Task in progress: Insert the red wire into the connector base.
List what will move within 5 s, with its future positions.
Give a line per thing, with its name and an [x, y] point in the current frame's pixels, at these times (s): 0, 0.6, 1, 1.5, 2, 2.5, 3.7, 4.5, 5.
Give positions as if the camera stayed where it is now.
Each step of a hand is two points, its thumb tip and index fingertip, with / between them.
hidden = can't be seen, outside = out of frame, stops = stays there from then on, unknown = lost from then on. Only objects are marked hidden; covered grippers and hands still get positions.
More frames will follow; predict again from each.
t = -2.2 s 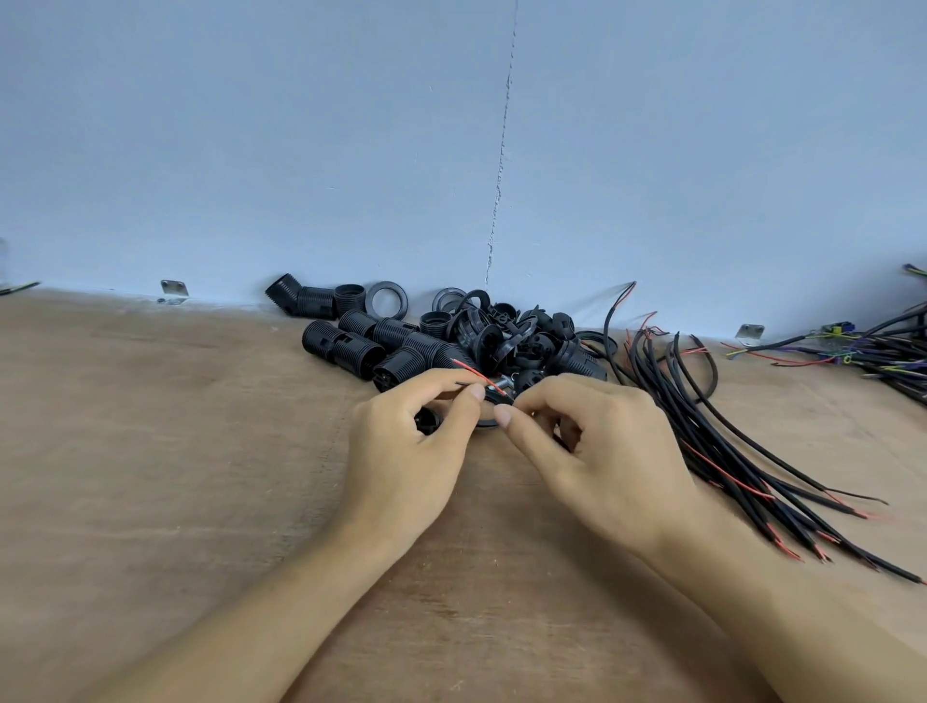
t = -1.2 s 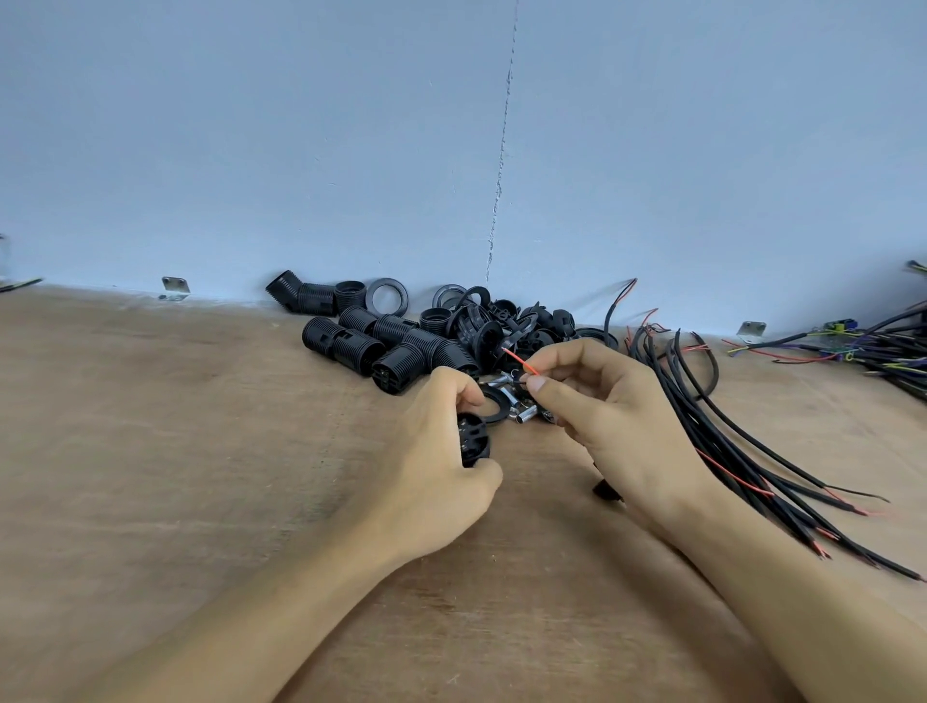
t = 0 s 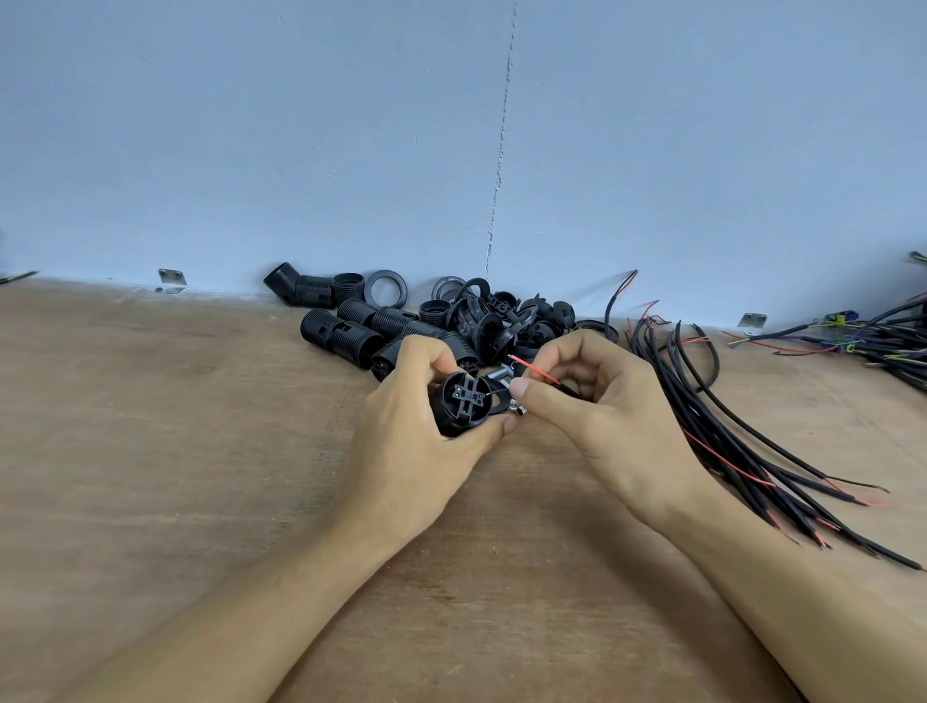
black threaded connector base: [461, 401] [456, 395] [456, 396] [456, 400] [459, 405] [469, 418] stops
black cable with red wire and cap: [559, 386] [563, 382] [556, 389] [558, 392] [559, 393] [556, 396] [546, 408] [553, 403] [554, 400]
left hand: [517, 417]/[453, 377] [508, 410]/[454, 367] [507, 404]/[453, 367] [509, 410]/[460, 375] [515, 414]/[466, 380] [528, 432]/[484, 392] [515, 425]/[491, 398] [511, 423]/[486, 397] [520, 421]/[494, 398]
right hand: [514, 387]/[531, 382] [520, 386]/[537, 383] [507, 395]/[531, 388] [505, 396]/[527, 390] [504, 397]/[525, 393] [501, 414]/[514, 404] [504, 414]/[512, 429] [512, 407]/[513, 424] [512, 407]/[511, 419]

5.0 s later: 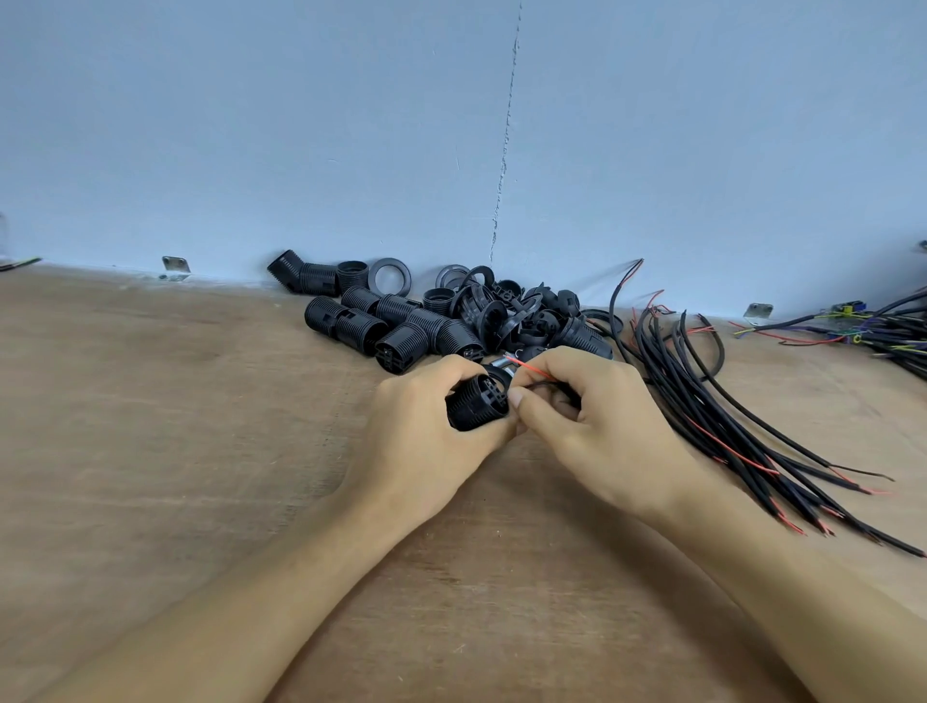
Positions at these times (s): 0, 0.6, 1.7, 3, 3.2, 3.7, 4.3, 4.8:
black cable with red wire and cap: [559, 387] [556, 393] [541, 392] [552, 403] [547, 407] [543, 393] [530, 370] [561, 415]
left hand: [524, 408]/[499, 385] [517, 410]/[495, 384] [513, 408]/[506, 394] [508, 411]/[495, 411] [511, 412]/[495, 416] [501, 417]/[489, 374] [499, 412]/[471, 370] [511, 409]/[490, 363]
right hand: [516, 394]/[515, 405] [508, 401]/[504, 404] [512, 401]/[507, 409] [509, 395]/[509, 414] [509, 402]/[510, 419] [510, 386]/[506, 406] [513, 370]/[501, 368] [524, 358]/[504, 356]

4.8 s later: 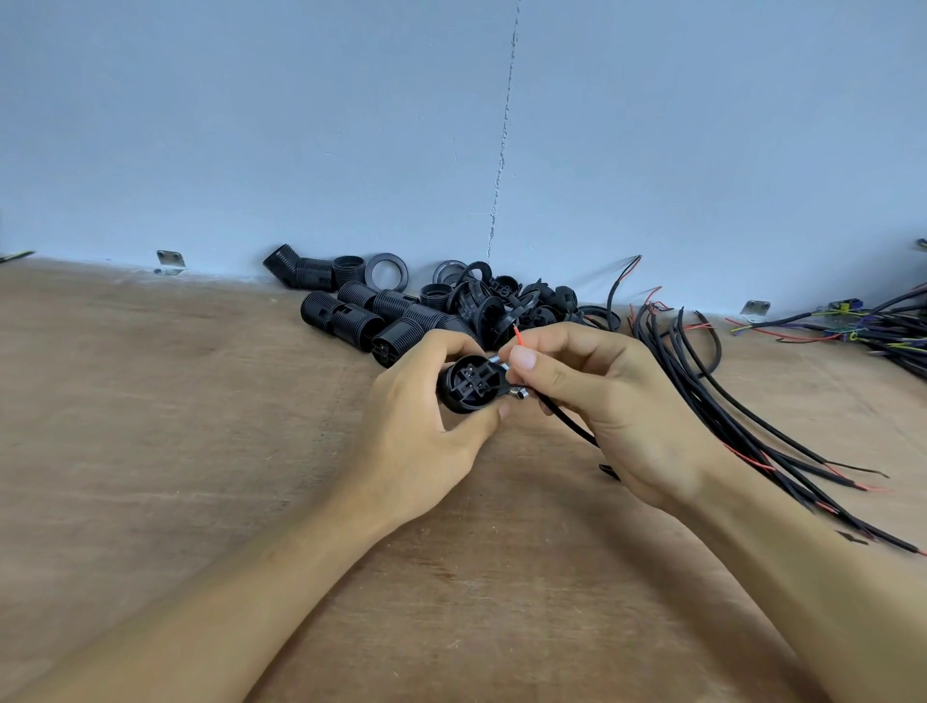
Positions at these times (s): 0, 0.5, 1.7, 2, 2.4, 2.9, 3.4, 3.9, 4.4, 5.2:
black threaded connector base: [469, 384] [470, 387] [469, 396] [471, 400] [475, 399] [475, 404] [465, 400] [467, 401] [470, 404] [472, 407]
black cable with red wire and cap: [558, 410] [525, 377] [549, 402] [553, 404] [550, 404] [537, 403] [538, 405] [535, 405] [528, 402] [541, 408]
left hand: [508, 404]/[487, 358] [502, 404]/[482, 365] [505, 408]/[498, 358] [499, 416]/[498, 365] [496, 420]/[498, 374] [499, 427]/[493, 382] [504, 409]/[470, 381] [506, 409]/[482, 387] [507, 410]/[501, 376] [507, 415]/[496, 379]
right hand: [521, 353]/[501, 351] [513, 371]/[501, 368] [518, 381]/[505, 381] [517, 386]/[502, 386] [512, 389]/[506, 394] [517, 393]/[515, 396] [503, 390]/[500, 389] [499, 390]/[495, 389] [512, 383]/[511, 388] [504, 394]/[505, 400]

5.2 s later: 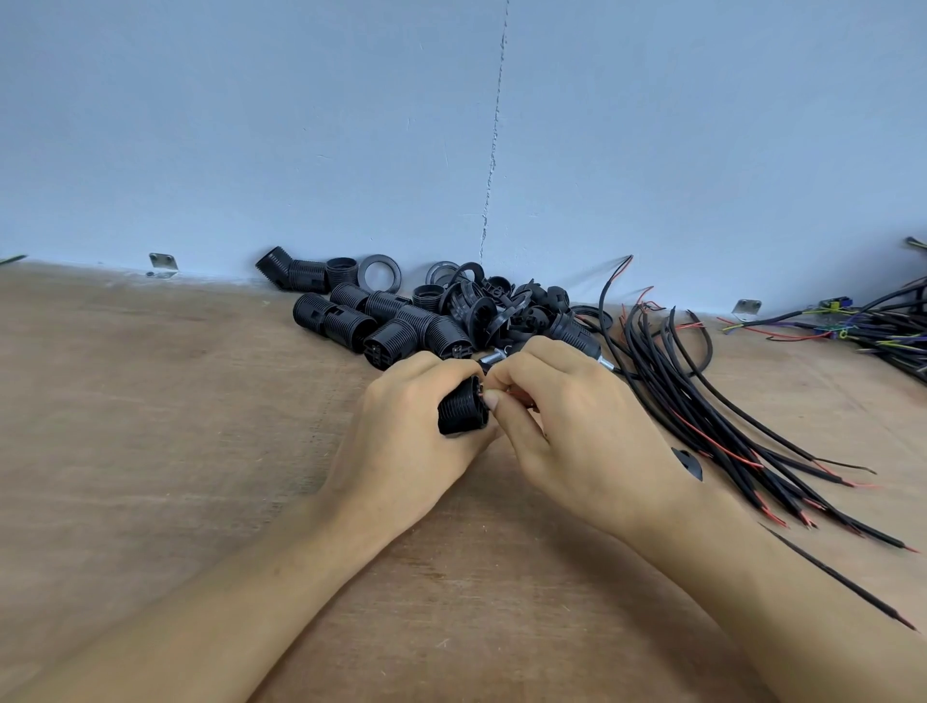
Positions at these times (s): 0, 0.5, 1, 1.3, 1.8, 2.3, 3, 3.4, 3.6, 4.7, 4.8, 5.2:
left hand: [497, 415]/[486, 379] [492, 413]/[486, 372] [473, 412]/[475, 363] [478, 416]/[472, 368] [486, 421]/[483, 383] [490, 422]/[483, 390] [495, 419]/[487, 388] [490, 423]/[483, 389] [492, 425]/[484, 390] [488, 429]/[476, 409] [490, 427]/[475, 409] [492, 418]/[483, 390]
right hand: [493, 394]/[495, 400] [492, 395]/[493, 405] [496, 397]/[496, 398] [496, 390]/[493, 390] [493, 391]/[490, 387] [500, 396]/[500, 399] [512, 397]/[505, 397] [505, 405]/[501, 403] [506, 402]/[503, 402] [507, 406]/[506, 410] [507, 405]/[506, 409] [511, 399]/[505, 393]

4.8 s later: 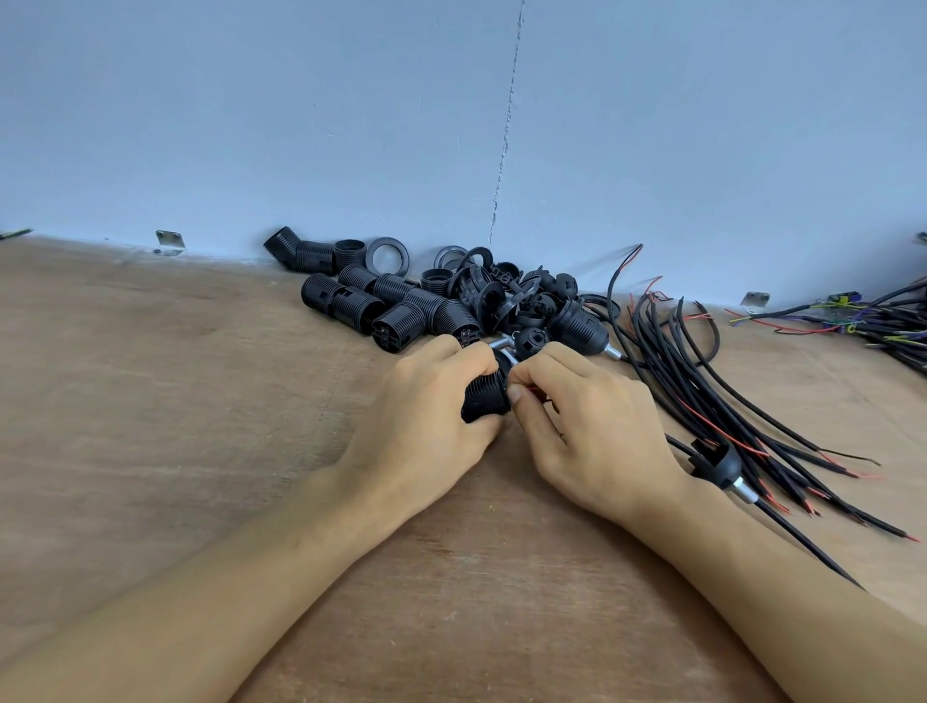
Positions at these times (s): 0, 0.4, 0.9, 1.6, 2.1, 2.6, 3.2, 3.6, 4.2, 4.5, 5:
black threaded connector base: [485, 394] [478, 387] [477, 389] [476, 387] [475, 392] [476, 391] [482, 395] [472, 387] [464, 380] stops
left hand: [497, 410]/[484, 392] [500, 401]/[492, 373] [503, 407]/[498, 375] [497, 409]/[486, 371] [486, 410]/[480, 382] [492, 405]/[477, 382] [486, 410]/[485, 389] [479, 403]/[477, 373] [486, 404]/[484, 361] [485, 395]/[482, 360] [486, 403]/[474, 344]
right hand: [516, 388]/[514, 393] [520, 383]/[514, 377] [516, 391]/[509, 391] [516, 387]/[510, 383] [512, 388]/[508, 392] [509, 387]/[513, 398] [510, 391]/[511, 404] [501, 388]/[505, 398] [510, 386]/[501, 379] [510, 383]/[508, 377] [509, 380]/[513, 396]

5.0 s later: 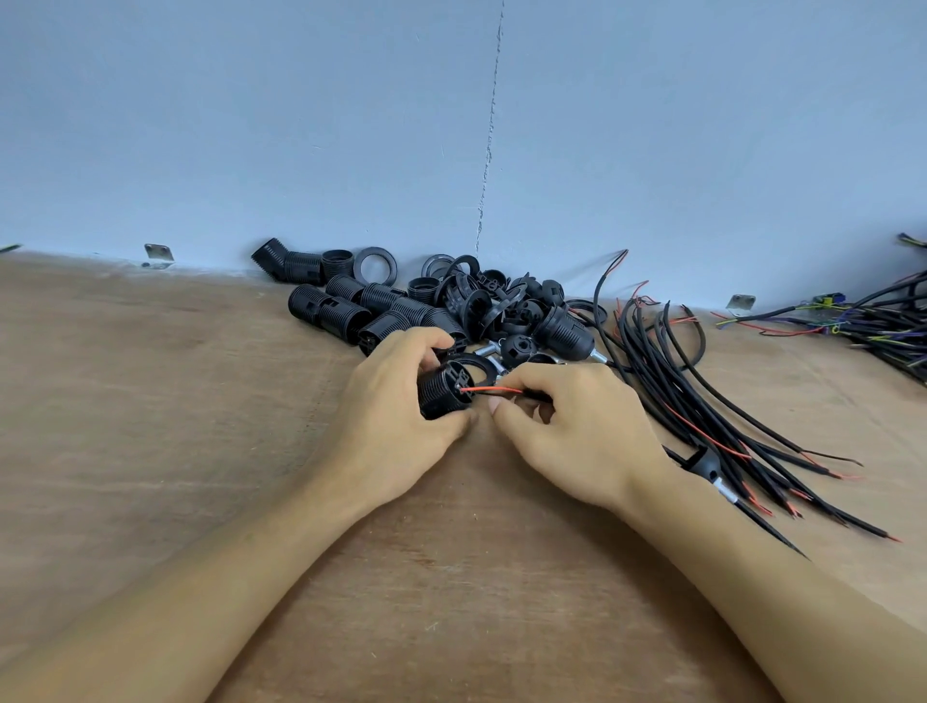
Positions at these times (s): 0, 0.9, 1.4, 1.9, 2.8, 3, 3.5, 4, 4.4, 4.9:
black threaded connector base: [445, 390] [459, 402] [454, 395] [454, 399] stops
left hand: [472, 410]/[458, 352] [496, 423]/[480, 373] [474, 418]/[462, 377] [487, 423]/[479, 374] [487, 428]/[473, 378] [483, 424]/[474, 377] [478, 425]/[479, 377] [477, 426]/[484, 371] [475, 423]/[479, 371] [481, 426]/[487, 369]
right hand: [492, 387]/[497, 403] [496, 371]/[503, 410] [493, 377]/[480, 377] [487, 388]/[477, 388] [491, 389]/[475, 387] [494, 392]/[479, 388] [495, 393]/[482, 393] stops

